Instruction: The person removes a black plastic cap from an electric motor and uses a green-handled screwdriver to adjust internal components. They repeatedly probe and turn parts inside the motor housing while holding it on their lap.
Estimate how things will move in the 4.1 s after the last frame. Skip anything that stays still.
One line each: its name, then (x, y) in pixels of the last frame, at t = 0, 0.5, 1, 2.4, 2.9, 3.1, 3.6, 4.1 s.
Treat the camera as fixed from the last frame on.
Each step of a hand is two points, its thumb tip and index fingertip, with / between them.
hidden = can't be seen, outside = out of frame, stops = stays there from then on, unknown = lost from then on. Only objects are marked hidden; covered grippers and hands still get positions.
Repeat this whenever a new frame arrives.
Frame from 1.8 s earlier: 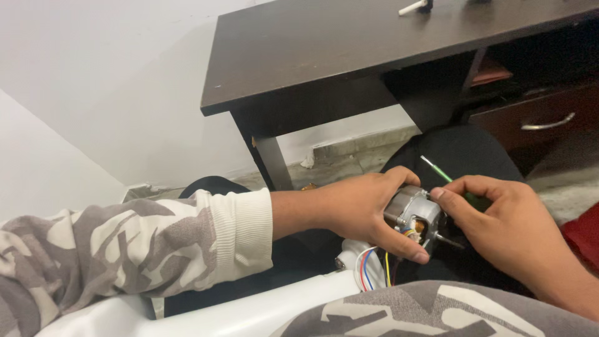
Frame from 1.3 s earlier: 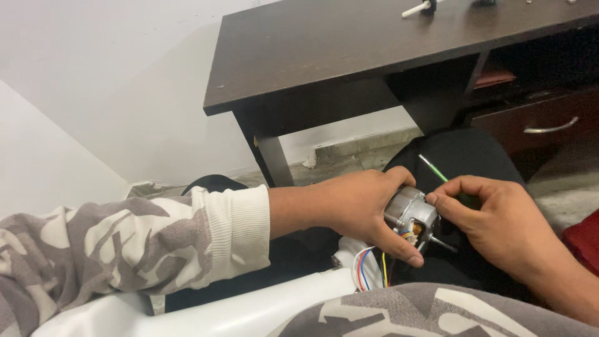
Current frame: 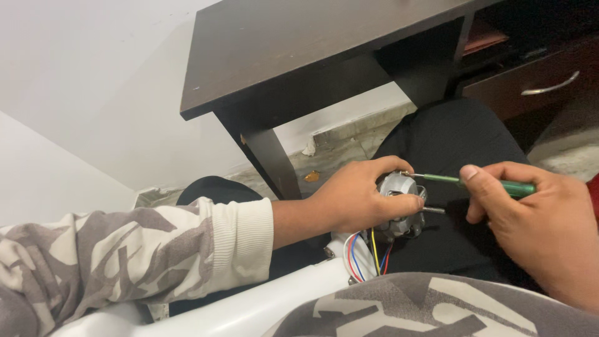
green-handled screwdriver: (473, 183) (477, 176) (475, 178) (474, 187) (469, 204) (497, 193) (471, 188) (470, 183)
left hand: (420, 207)/(406, 180) (419, 213)/(412, 183) (423, 213)/(406, 182) (426, 214)/(405, 178) (425, 219)/(408, 183) (424, 218)/(406, 186) (415, 206)/(403, 184) (421, 212)/(408, 186)
right hand: (470, 173)/(473, 200) (487, 162)/(478, 189) (482, 163)/(475, 191) (474, 176)/(470, 191) (452, 213)/(450, 186) (493, 161)/(467, 178) (463, 181)/(461, 182) (478, 171)/(472, 199)

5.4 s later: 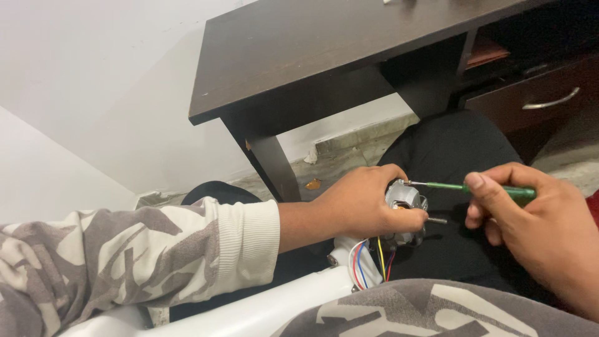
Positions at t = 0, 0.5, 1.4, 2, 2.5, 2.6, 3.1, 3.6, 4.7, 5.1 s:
silver electric fan motor: (405, 211) (406, 212) (408, 213) (407, 212) (418, 214) (417, 215) stops
green-handled screwdriver: (471, 189) (469, 193) (478, 199) (474, 196) (486, 206) (482, 212) (486, 200) (491, 196) (491, 196) (496, 196)
left hand: (421, 222)/(399, 191) (421, 223)/(402, 190) (421, 226)/(404, 192) (418, 228)/(402, 194) (432, 240)/(430, 189) (430, 239)/(430, 197) (425, 233)/(417, 189) (426, 230)/(419, 188) (426, 226)/(421, 191) (431, 221)/(425, 185)
right hand: (473, 178)/(477, 194) (466, 188)/(473, 206) (472, 205)/(471, 204) (468, 197)/(475, 206) (501, 214)/(492, 217) (483, 218)/(472, 209) (483, 200)/(491, 207) (499, 181)/(488, 201) (477, 204)/(481, 203) (490, 188)/(484, 191)

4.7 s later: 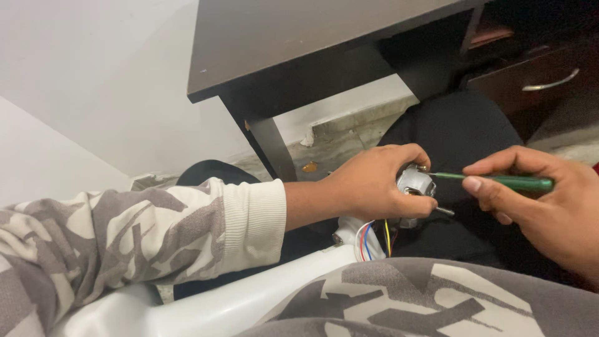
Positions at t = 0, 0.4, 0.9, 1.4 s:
right hand: (475, 188)/(479, 187) (489, 170)/(483, 174) (486, 164)/(481, 178) (484, 166)/(476, 174)

